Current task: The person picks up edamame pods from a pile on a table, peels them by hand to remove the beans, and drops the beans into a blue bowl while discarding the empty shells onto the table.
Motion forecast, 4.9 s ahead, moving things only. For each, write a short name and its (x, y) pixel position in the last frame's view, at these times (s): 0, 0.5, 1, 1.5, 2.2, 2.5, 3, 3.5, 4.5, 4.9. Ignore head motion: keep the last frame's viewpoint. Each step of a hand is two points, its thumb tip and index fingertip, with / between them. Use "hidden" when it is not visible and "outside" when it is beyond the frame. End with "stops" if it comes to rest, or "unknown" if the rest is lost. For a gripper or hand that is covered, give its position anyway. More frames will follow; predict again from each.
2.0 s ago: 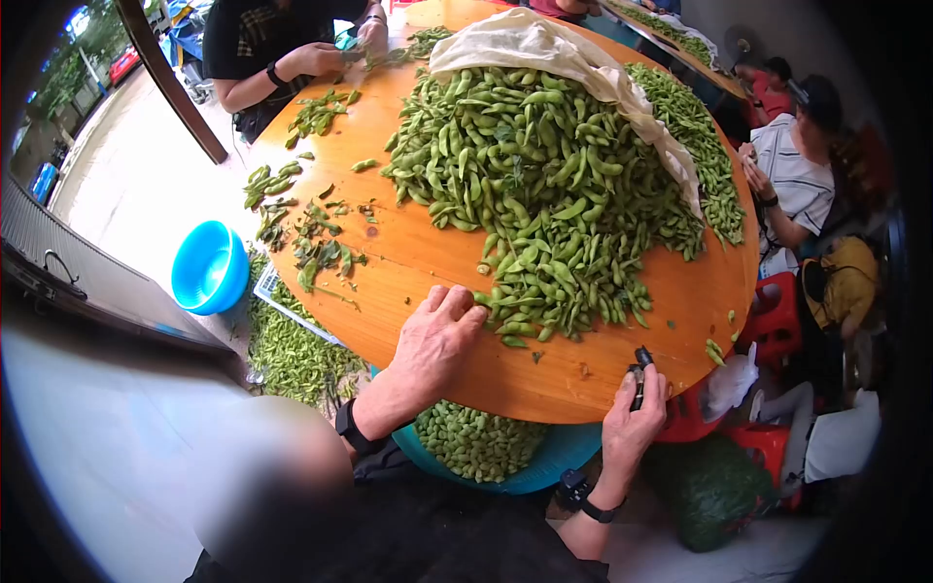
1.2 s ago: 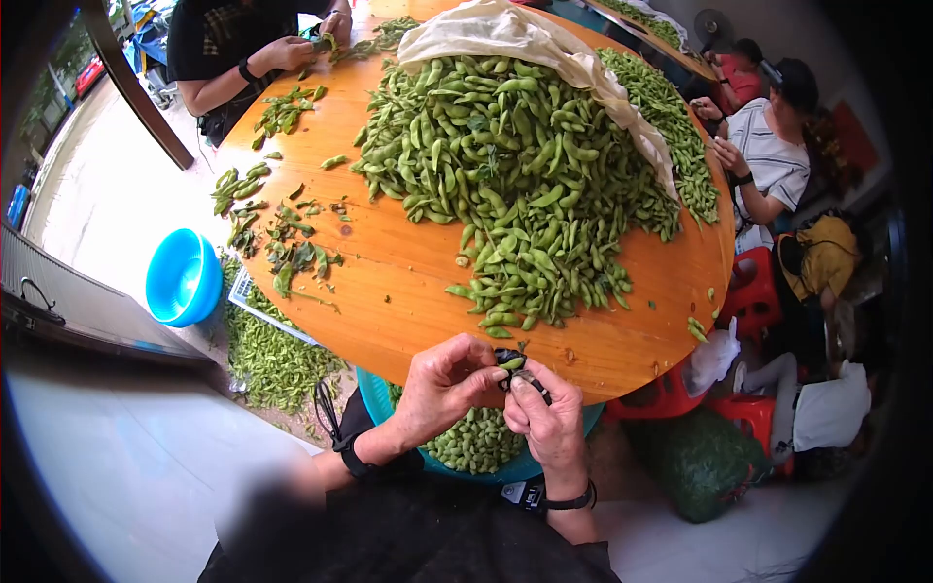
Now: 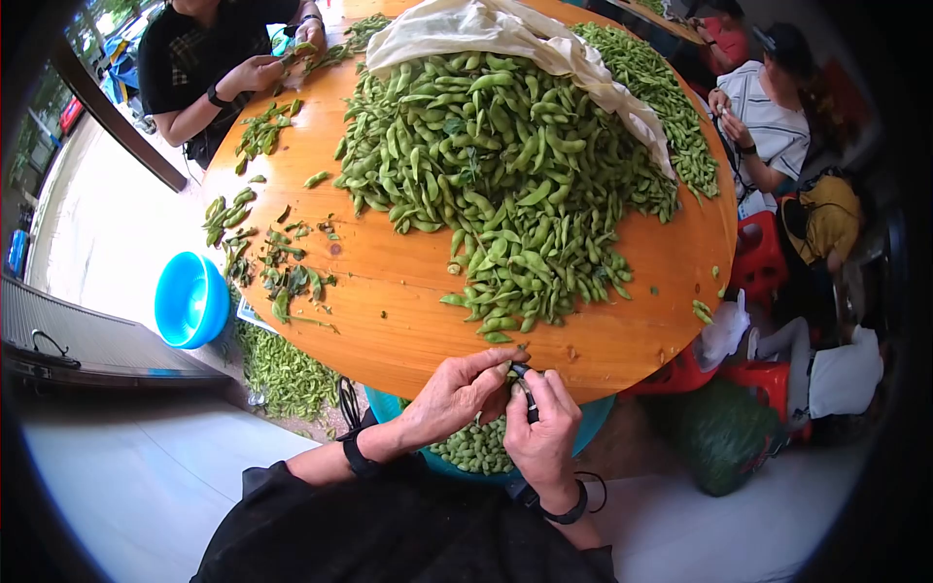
green edamame pod: (509, 373) (522, 373) (516, 377) (508, 393) hidden hidden hidden hidden hidden hidden
green edamame pod: hidden hidden hidden hidden hidden hidden hidden (535, 363) (529, 387) (521, 381)
left hand: (503, 366)/(526, 359) (505, 373)/(537, 348) (511, 386)/(528, 364) (504, 400)/(526, 376) (480, 350)/(492, 330) (486, 360)/(504, 340) (507, 357)/(525, 333) (522, 376)/(514, 369) (524, 398)/(529, 373) (511, 372)/(526, 365)
right hand: (518, 390)/(524, 374) (531, 384)/(534, 367) (533, 395)/(536, 378) (532, 406)/(537, 391) (676, 399)/(690, 384) (617, 390)/(620, 371) (642, 410)/(642, 396) (544, 385)/(535, 363) (538, 402)/(540, 386) (531, 398)/(549, 369)

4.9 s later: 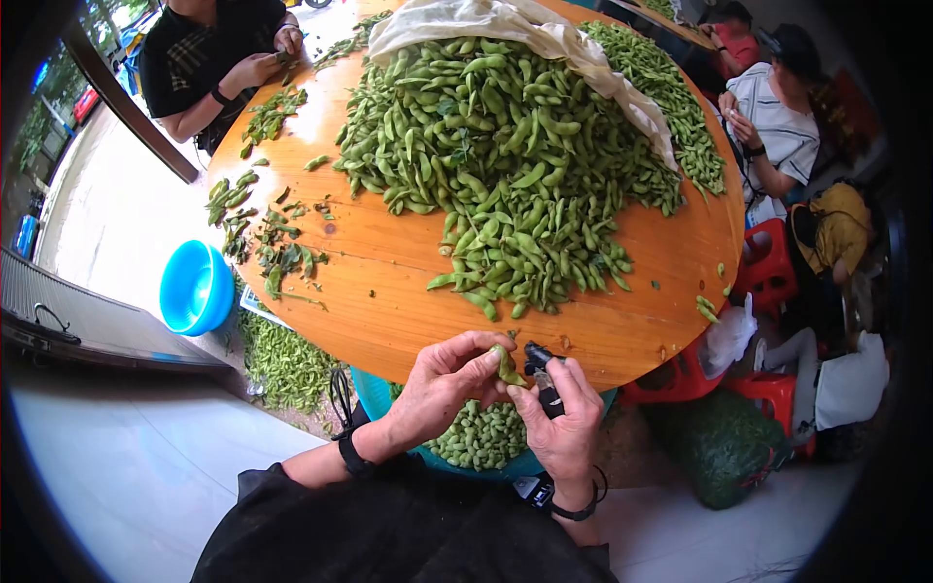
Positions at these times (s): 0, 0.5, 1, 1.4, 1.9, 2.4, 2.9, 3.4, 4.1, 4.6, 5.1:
green edamame pod: (507, 366) (496, 371) (498, 371) (507, 374) (509, 371) (517, 362) (523, 374) (525, 383) (518, 389) hidden hidden
green edamame pod: (480, 303) (480, 303) (480, 303) (480, 303) (480, 303) (480, 303) (480, 303) (480, 303) (480, 303) (480, 303) (482, 340)
left hand: (496, 354)/(514, 349) (488, 348)/(502, 359) (494, 352)/(507, 358) (500, 362)/(504, 357) (498, 368)/(510, 353) (496, 358)/(517, 356) (509, 371)/(523, 346) (516, 376)/(525, 373) (524, 394)/(522, 384) (468, 359)/(492, 333) (476, 323)/(487, 309)
right hand: (518, 385)/(538, 355) (508, 389)/(520, 360) (499, 385)/(511, 358) (513, 384)/(520, 360) (509, 379)/(516, 344) (519, 381)/(534, 356) (531, 377)/(539, 367) (652, 393)/(667, 387) (525, 390)/(525, 375) (703, 387)/(713, 382) (561, 377)/(556, 359)

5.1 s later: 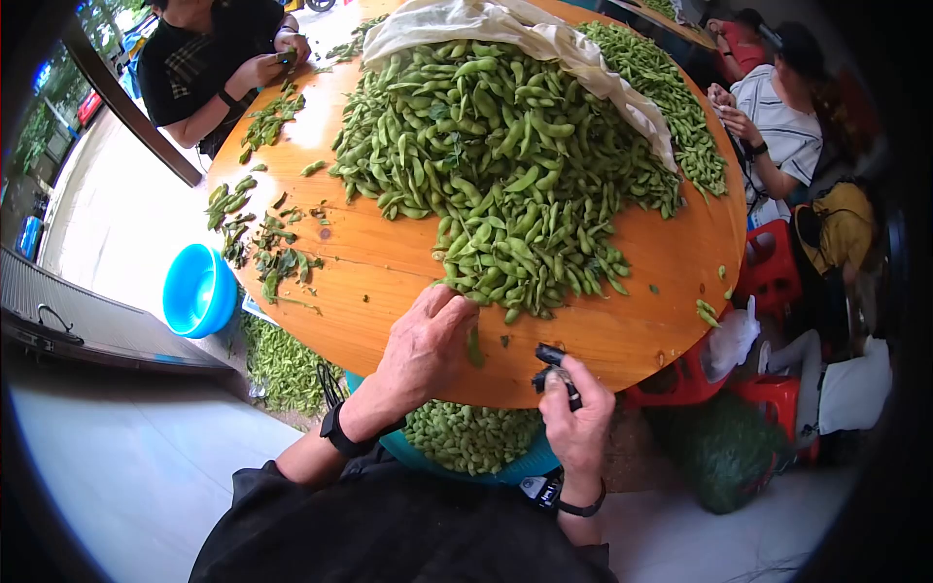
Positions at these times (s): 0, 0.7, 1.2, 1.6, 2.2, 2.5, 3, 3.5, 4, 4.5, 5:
green edamame pod: (474, 345) (516, 369) (522, 368) (518, 395) (521, 383) (513, 375) (647, 377) hidden hidden hidden hidden
left hand: (467, 328)/(478, 314) (496, 379)/(496, 370) (505, 383)/(499, 376) (501, 402)/(505, 372) (514, 396)/(517, 365) (501, 374)/(531, 358) (491, 450)/(522, 438) (432, 299)/(432, 290) (495, 371)/(487, 365) (503, 371)/(500, 391) (502, 374)/(496, 377)
right hand: (553, 383)/(549, 365) (526, 388)/(521, 367) (528, 390)/(517, 375) (535, 395)/(526, 376) (532, 399)/(533, 382) (520, 390)/(524, 373) (645, 395)/(650, 387) (604, 388)/(607, 369) (527, 380)/(516, 358) (535, 389)/(521, 370) (529, 384)/(517, 364)

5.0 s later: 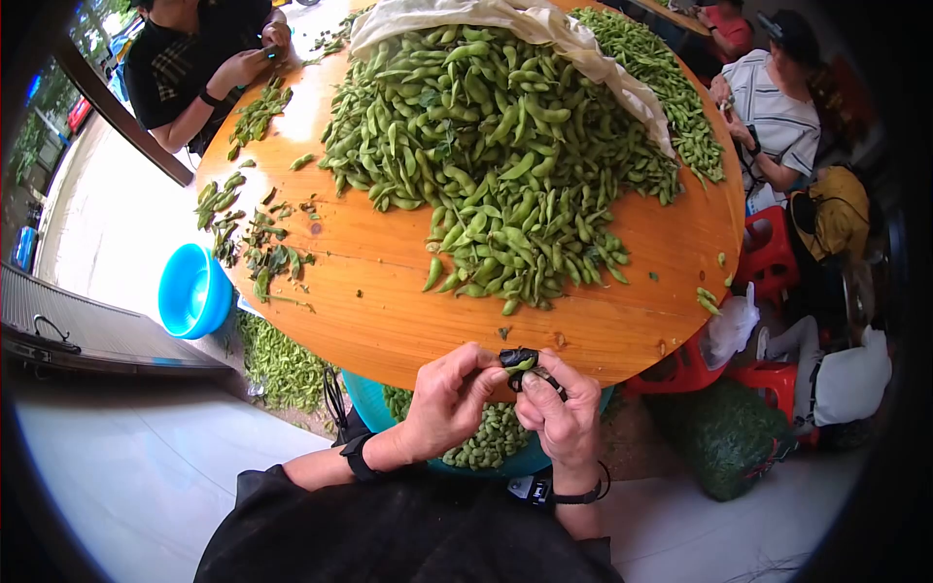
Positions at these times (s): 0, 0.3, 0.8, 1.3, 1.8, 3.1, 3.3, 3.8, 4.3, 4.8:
green edamame pod: (520, 366) (516, 378) (522, 381) (517, 387) (512, 376) (524, 368) (523, 367) (654, 383) hidden hidden
left hand: (501, 369)/(496, 371) (499, 365)/(494, 387) (517, 385)/(515, 362) (516, 400)/(510, 384) (501, 380)/(514, 366) (503, 361)/(508, 370) (501, 360)/(509, 361) (488, 454)/(501, 456) (501, 314)/(499, 301) (484, 340)/(479, 334)
right hand: (529, 378)/(516, 357) (534, 386)/(524, 365) (522, 399)/(524, 384) (525, 408)/(524, 391) (524, 386)/(526, 374) (537, 376)/(528, 371) (526, 376)/(521, 372) (656, 399)/(648, 388) (663, 391)/(673, 374) (520, 373)/(513, 352)

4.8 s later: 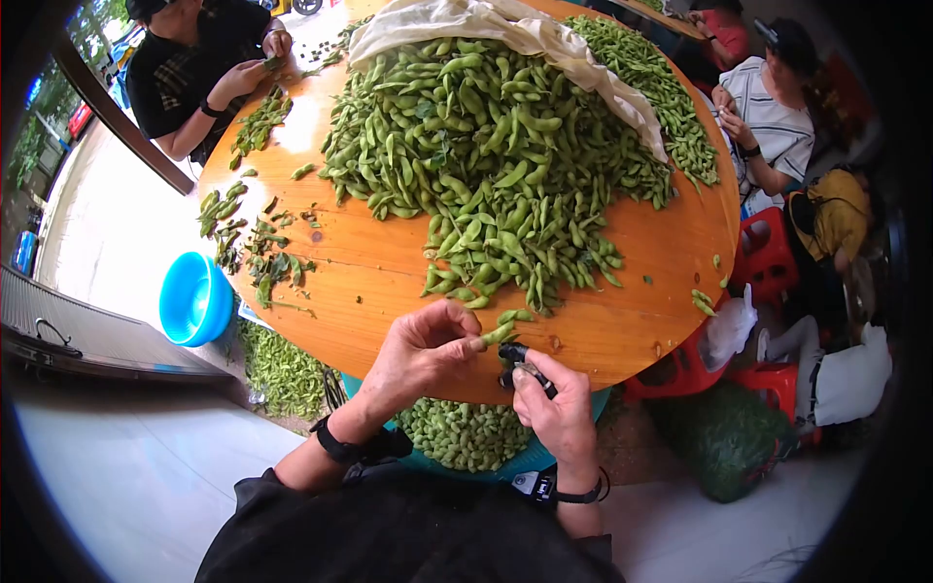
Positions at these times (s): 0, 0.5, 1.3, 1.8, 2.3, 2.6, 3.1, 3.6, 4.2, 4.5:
green edamame pod: (496, 335) (507, 344) (506, 363) (494, 360) (502, 367) (512, 383) (678, 408) hidden hidden hidden
green edamame pod: hidden (513, 338) (513, 338) (513, 338) (513, 338) (513, 338) (513, 338) (522, 357) (519, 376) (516, 388)
left hand: (480, 343)/(475, 337) (491, 358)/(486, 349) (498, 362)/(512, 354) (485, 358)/(514, 343) (493, 371)/(523, 355) (502, 384)/(532, 364) (508, 483)/(532, 481) (505, 367)/(518, 348) (514, 384)/(505, 379) (511, 385)/(499, 376)
right hand: (515, 375)/(508, 355) (513, 361)/(498, 345) (515, 382)/(517, 366) (501, 377)/(505, 358) (516, 384)/(520, 367) (525, 396)/(532, 384) (682, 427)/(690, 417) (588, 402)/(589, 385) (526, 391)/(528, 376) (536, 394)/(527, 380)

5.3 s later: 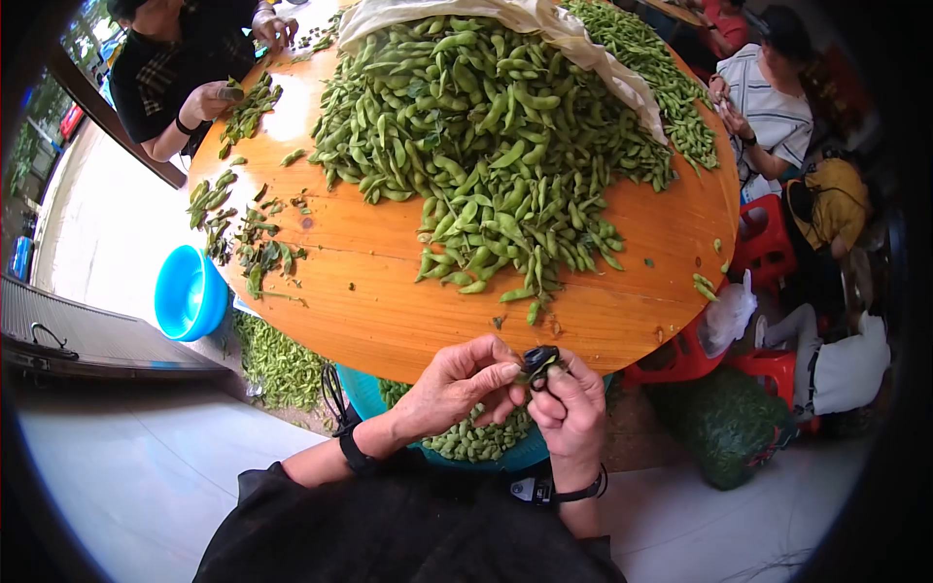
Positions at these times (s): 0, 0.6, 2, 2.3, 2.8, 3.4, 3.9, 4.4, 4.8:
green edamame pod: (528, 375) (517, 373) (515, 378) (514, 389) (512, 382) (515, 379) (521, 384) (521, 397) (558, 431)
left hand: (512, 364)/(516, 375) (510, 362)/(512, 378) (504, 380)/(504, 380) (511, 394)/(509, 394) (500, 395)/(503, 384) (512, 386)/(507, 376) (509, 396)/(525, 373) (504, 413)/(518, 397) (497, 441)/(526, 430)
right hand: (554, 370)/(541, 360) (517, 385)/(535, 364) (514, 389)/(528, 363) (517, 393)/(518, 374) (512, 399)/(508, 355) (526, 384)/(523, 356) (527, 392)/(541, 371) (530, 402)/(540, 382) (578, 425)/(584, 418)

